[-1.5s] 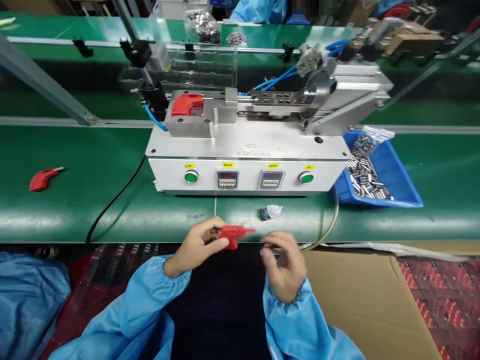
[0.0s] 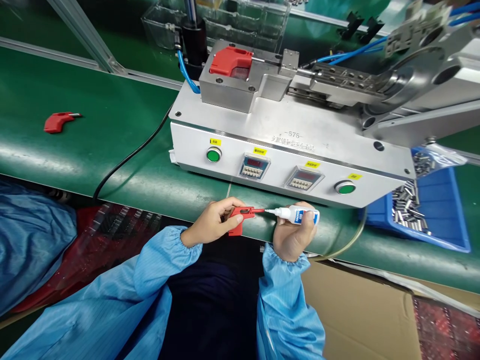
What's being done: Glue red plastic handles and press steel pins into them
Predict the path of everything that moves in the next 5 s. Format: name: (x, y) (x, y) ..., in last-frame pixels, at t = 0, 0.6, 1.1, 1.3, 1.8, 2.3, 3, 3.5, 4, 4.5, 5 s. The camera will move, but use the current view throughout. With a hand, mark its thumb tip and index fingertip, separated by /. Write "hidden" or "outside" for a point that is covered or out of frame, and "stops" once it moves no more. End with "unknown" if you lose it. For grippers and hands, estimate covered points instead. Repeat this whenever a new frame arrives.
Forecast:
white glue bottle: (299, 215) (295, 214) (297, 218) (294, 215) (281, 209) (279, 209) (311, 224) (304, 230) (286, 211) (284, 216) (311, 215)
red plastic handle: (239, 218) (237, 217) (238, 212) (233, 208) (230, 206) (230, 206) (233, 207) (227, 214) (228, 212) (230, 209) (229, 208)
left hand: (244, 216)/(246, 212) (243, 214)/(245, 211) (240, 208)/(245, 204) (233, 203)/(239, 201) (237, 208)/(236, 195) (237, 208)/(236, 199) (234, 207)/(237, 200) (230, 212)/(234, 206) (231, 208)/(235, 203) stops
right hand: (311, 207)/(296, 207) (302, 206)/(292, 207) (303, 210)/(294, 211) (300, 206)/(292, 209) (281, 198)/(279, 204) (278, 198)/(277, 204) (299, 221)/(304, 213) (310, 240)/(324, 216) (286, 214)/(291, 208) (281, 222)/(288, 210) (301, 215)/(316, 209)

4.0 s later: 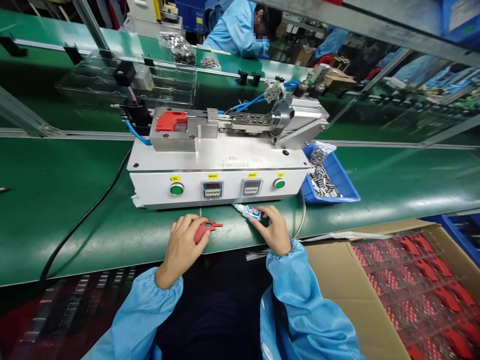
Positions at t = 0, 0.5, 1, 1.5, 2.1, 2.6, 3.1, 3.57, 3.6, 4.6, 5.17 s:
white glue bottle: (250, 212) (250, 216) (267, 208) stops
red plastic handle: (203, 231) (204, 228) (203, 227) (191, 225) (191, 226) (192, 225) (191, 225) (191, 227) (192, 227) (193, 231) (195, 230)
left hand: (205, 227)/(208, 221) (203, 226)/(207, 220) (203, 226)/(207, 219) (191, 223)/(195, 217) (191, 224)/(195, 217) (192, 224)/(195, 218) (191, 224)/(195, 218) (192, 224)/(195, 218) (191, 225)/(195, 218) (195, 229)/(198, 222) (195, 226)/(200, 220)
right hand: (250, 214)/(252, 209) (248, 223)/(251, 211) (259, 211)/(268, 203) (258, 220)/(266, 212) (226, 224)/(222, 216) (226, 220)/(221, 212) (229, 217)/(222, 208) (227, 221)/(222, 214) (226, 222)/(221, 216) (320, 183)/(323, 186) (320, 174)/(321, 176)

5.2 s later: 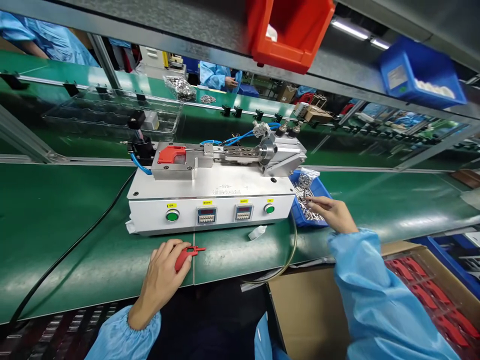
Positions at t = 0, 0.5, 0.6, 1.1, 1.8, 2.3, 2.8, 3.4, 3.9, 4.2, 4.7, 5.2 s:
red plastic handle: (171, 154) (171, 154) (171, 154) (171, 154) (171, 133) (215, 179) (219, 182) (219, 182) (219, 182) (219, 182) (219, 182) (222, 176)
red plastic handle: (184, 257) (188, 251) (188, 250) (188, 250) (188, 251) (189, 244) (172, 225) (183, 143) (180, 150) (171, 152) stops
steel pin: (306, 201) (206, 140) (198, 138) (192, 141) hidden hidden hidden hidden hidden hidden hidden hidden
left hand: (184, 253)/(189, 246) (184, 250)/(192, 243) (185, 249)/(193, 243) (183, 249)/(192, 243) (186, 250)/(194, 242) (186, 249)/(188, 244) (170, 225)/(177, 216) (177, 141)/(179, 144) (174, 151)/(173, 154) (173, 204)/(173, 202) (165, 211)/(168, 210) (228, 189)/(223, 178)
right hand: (300, 200)/(303, 202) (209, 138)/(207, 143) (205, 135)/(199, 140) (199, 141)/(198, 149) (183, 131)/(178, 132) (227, 179)/(222, 179) (203, 260)/(201, 268) (210, 257)/(208, 265) (217, 272)/(214, 282) (284, 216)/(278, 213) (272, 203)/(274, 206) (201, 252)/(202, 260)

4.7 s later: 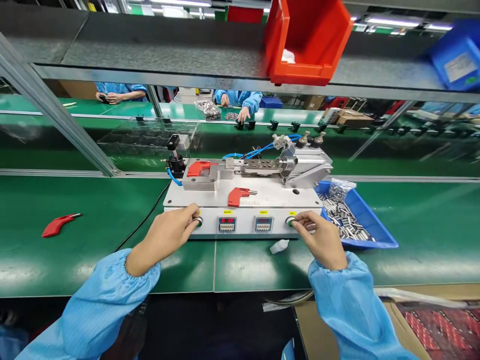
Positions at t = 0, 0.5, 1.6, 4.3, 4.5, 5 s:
red plastic handle: (238, 195) (241, 190) (79, 228) (62, 233) stops
red plastic handle: hidden hidden hidden (297, 329) (245, 298) (230, 289)
left hand: (191, 220)/(193, 220) (246, 202)/(242, 191) (81, 226)/(82, 228) (258, 326)/(269, 300) (235, 301)/(238, 302) (226, 287)/(222, 292)
right hand: (294, 218)/(296, 222) (221, 262)/(222, 271) (220, 261)/(221, 270) (270, 311)/(263, 275) (235, 300)/(227, 270) (257, 279)/(256, 300)

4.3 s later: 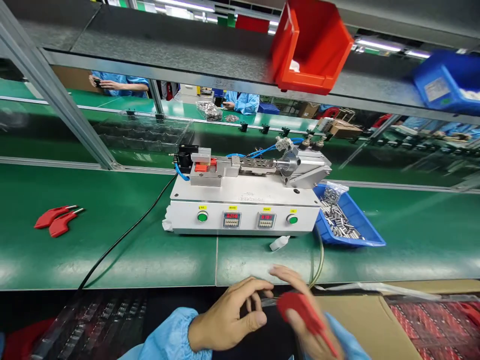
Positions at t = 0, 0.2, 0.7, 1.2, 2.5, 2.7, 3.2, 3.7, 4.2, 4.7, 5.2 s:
white glue bottle: (279, 243) (279, 243) (279, 243) (278, 243) (263, 268) (261, 267) (261, 266) (264, 262) (269, 260) (266, 255) (266, 255)
red plastic handle: (301, 313) (252, 288) (236, 280) (224, 263) (223, 261) (222, 260) (222, 260) (222, 258) (216, 264) (217, 262) (219, 261)
steel pin: hidden hidden hidden hidden hidden hidden hidden hidden hidden (325, 217) (335, 207)
left hand: (266, 311)/(273, 290) (242, 290)/(243, 293) (232, 278)/(227, 284) (225, 260)/(221, 264) (225, 259)/(222, 263) (224, 258)/(221, 263) (223, 258)/(221, 262) (223, 256)/(220, 261) (216, 260)/(212, 263) (217, 259)/(215, 261) (219, 257)/(218, 262)
right hand: (276, 298)/(269, 266) (244, 288)/(234, 261) (262, 270)/(260, 291) (275, 247)/(278, 238) (257, 264)/(257, 268) (256, 264)/(256, 268) (256, 263)/(256, 267) (263, 262)/(261, 263) (264, 268)/(267, 253) (322, 215)/(324, 219) (329, 202)/(337, 207)

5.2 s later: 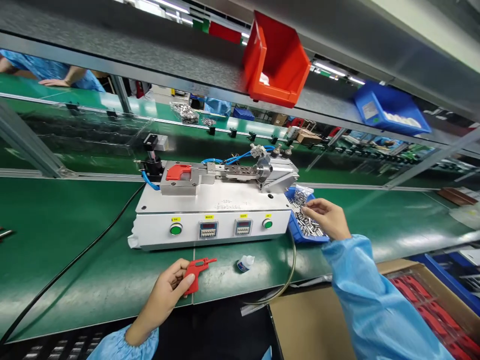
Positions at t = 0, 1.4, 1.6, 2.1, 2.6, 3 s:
red plastic handle: (178, 172) (182, 164) (182, 143) (213, 194) stops
red plastic handle: (195, 273) (198, 261) (194, 258) (191, 256) (185, 248) (183, 161)
left hand: (194, 270)/(195, 274) (195, 260)/(197, 261) (193, 258)/(195, 259) (188, 256)/(189, 253) (174, 252)/(186, 247) (187, 257)/(189, 263)
right hand: (297, 203)/(304, 208) (186, 162)/(181, 165) (190, 144)/(184, 145) (217, 195)/(214, 195) (194, 234)/(193, 234) (190, 156)/(184, 154)

